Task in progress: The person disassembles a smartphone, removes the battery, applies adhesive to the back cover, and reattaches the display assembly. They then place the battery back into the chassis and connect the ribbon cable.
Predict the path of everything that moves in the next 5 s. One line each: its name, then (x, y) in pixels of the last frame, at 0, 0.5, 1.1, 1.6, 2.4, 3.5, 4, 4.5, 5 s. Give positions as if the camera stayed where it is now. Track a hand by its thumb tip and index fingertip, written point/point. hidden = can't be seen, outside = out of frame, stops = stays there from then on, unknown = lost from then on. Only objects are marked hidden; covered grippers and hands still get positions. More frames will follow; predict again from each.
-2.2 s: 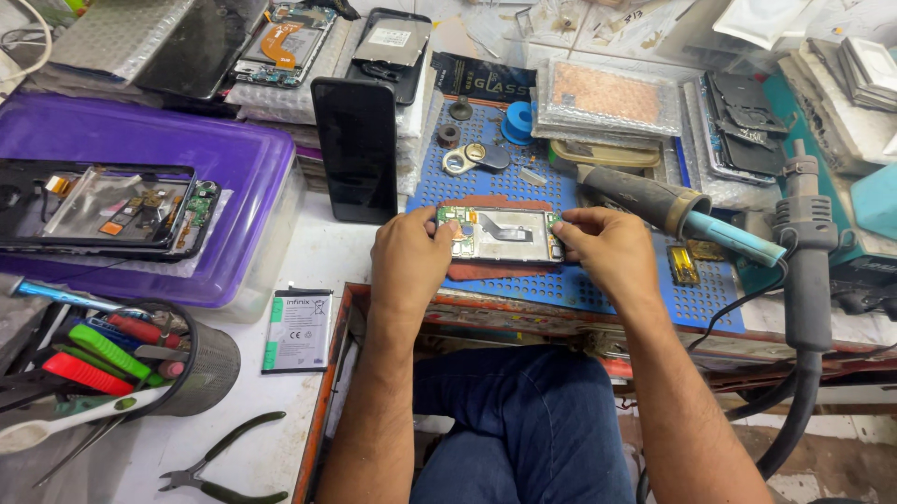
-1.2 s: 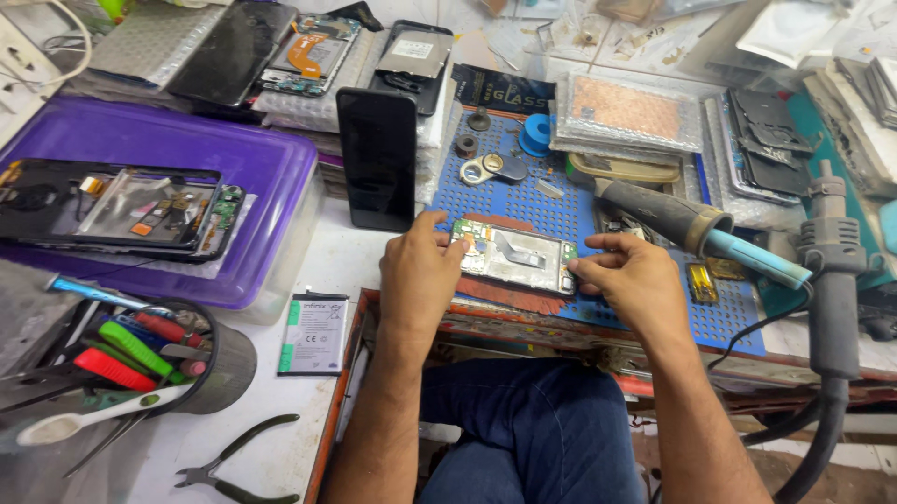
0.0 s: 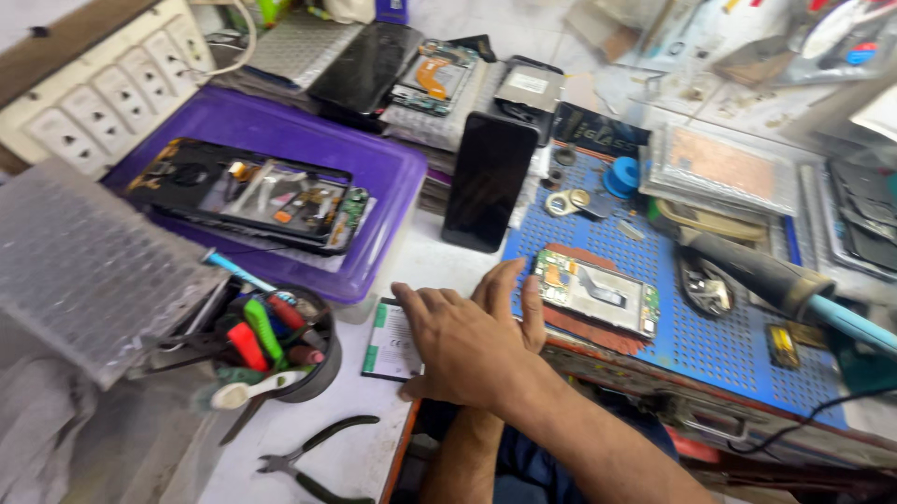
opened smartphone chassis: (594, 295) (594, 295) (594, 295) (601, 295) (582, 288) (576, 287) (578, 285) (577, 284) (604, 293)
white and green phone battery: (390, 343) (569, 360) (660, 329) (621, 300) (614, 300) (613, 299) (615, 295) (607, 295) (618, 298)
left hand: (529, 277)/(513, 255) (526, 294)/(558, 289) (625, 334)/(588, 278) (577, 310)/(564, 269) (572, 309)/(557, 266) (568, 308)/(553, 265) stops
right hand: (402, 400)/(403, 279) (615, 410)/(587, 300) (671, 369)/(678, 326) (647, 331)/(637, 296) (614, 313)/(591, 290) (598, 315)/(581, 295) (603, 325)/(586, 292) (599, 327)/(579, 294) (626, 294)/(613, 246)

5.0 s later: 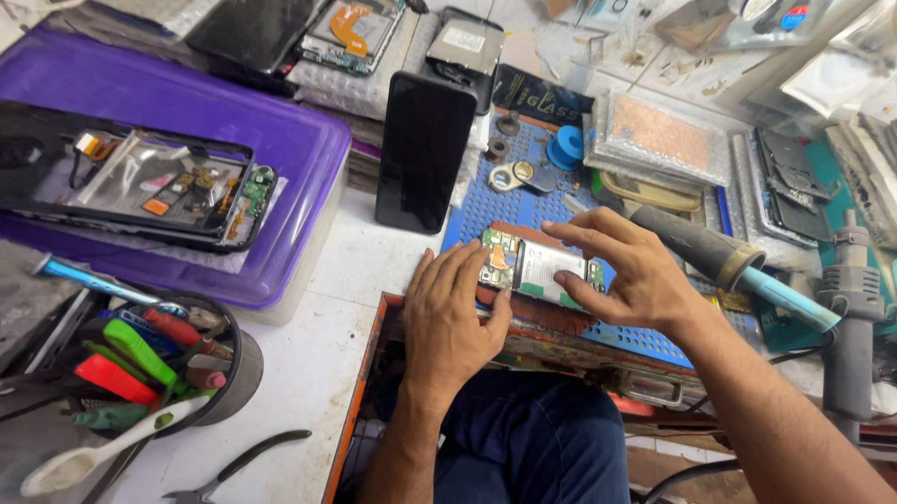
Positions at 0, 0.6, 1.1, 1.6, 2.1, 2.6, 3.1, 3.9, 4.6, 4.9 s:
opened smartphone chassis: (538, 272) (540, 274) (540, 274) (540, 274) (540, 274) (540, 274) (540, 274) (540, 274) (518, 265) (509, 261)
thin silver metal shield plate: (467, 43) (463, 50) outside (659, 168) (629, 223) (506, 235) (494, 236) (561, 235) (566, 220) (566, 220)
narrow black plastic speaker cover: hidden hidden hidden hidden hidden hidden (456, 58) (711, 186) (675, 305) (683, 307)
left hand: (501, 294)/(483, 250) (503, 294)/(484, 250) (500, 284)/(461, 227) (452, 194)/(368, 144) (502, 229)/(421, 178) (485, 253)/(491, 240) (464, 242)/(474, 231) (527, 233)/(544, 221) (625, 336)/(648, 285) (623, 328)/(635, 287)
right hand: (561, 275)/(547, 226) (488, 81)/(481, 41) outside (724, 196)/(727, 172) (691, 238)/(687, 224) (640, 188)/(631, 169) (467, 65)/(486, 18) (701, 232)/(704, 162) (649, 332)/(670, 286) (655, 335)/(680, 293)

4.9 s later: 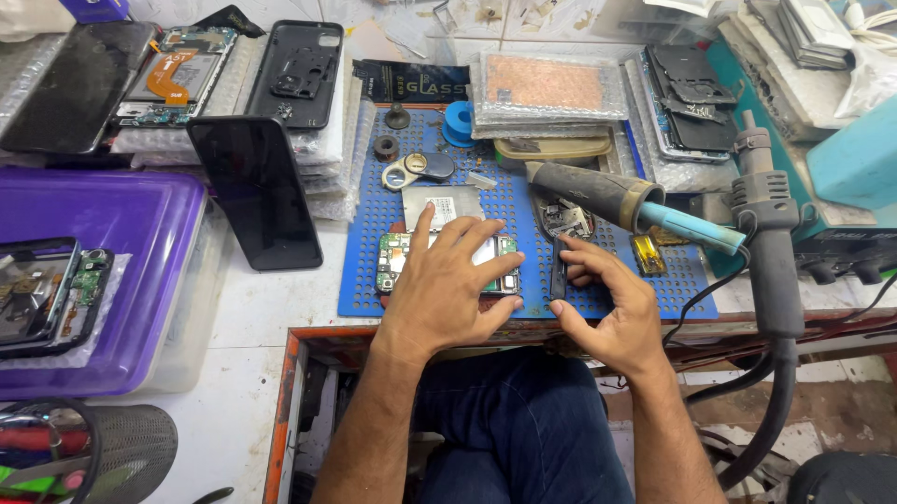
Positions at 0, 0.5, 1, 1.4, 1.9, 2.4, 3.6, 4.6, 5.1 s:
narrow black plastic speaker cover: (558, 272) (554, 271) (519, 262) (518, 260) (513, 262) stops
left hand: (517, 306)/(520, 260) (517, 302)/(517, 259) (511, 307)/(505, 263) (502, 305)/(498, 265) (497, 303)/(497, 261) (485, 297)/(495, 244) (489, 305)/(488, 218) (328, 266)/(298, 244) (335, 260)/(306, 237)
right hand: (557, 302)/(567, 254) (551, 303)/(563, 253) (525, 295)/(525, 241) (521, 296)/(518, 243) (517, 298)/(513, 248) (510, 292)/(507, 255) (517, 294)/(530, 210) (297, 76)/(304, 32) (363, 142)/(384, 114)

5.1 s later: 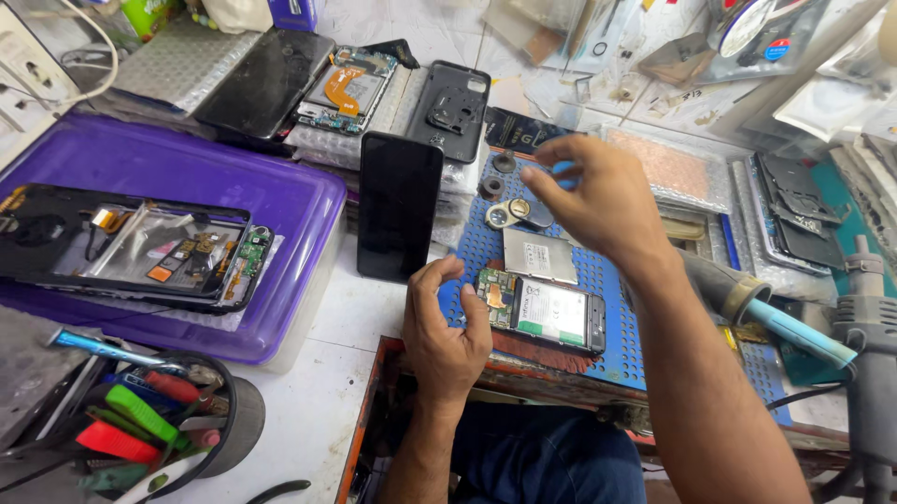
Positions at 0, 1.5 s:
black plastic motherboard cover: (453, 109) (503, 292)
left hand: (467, 287)/(450, 261) (478, 303)/(478, 290)
right hand: (520, 187)/(537, 165) (514, 338)/(496, 295)

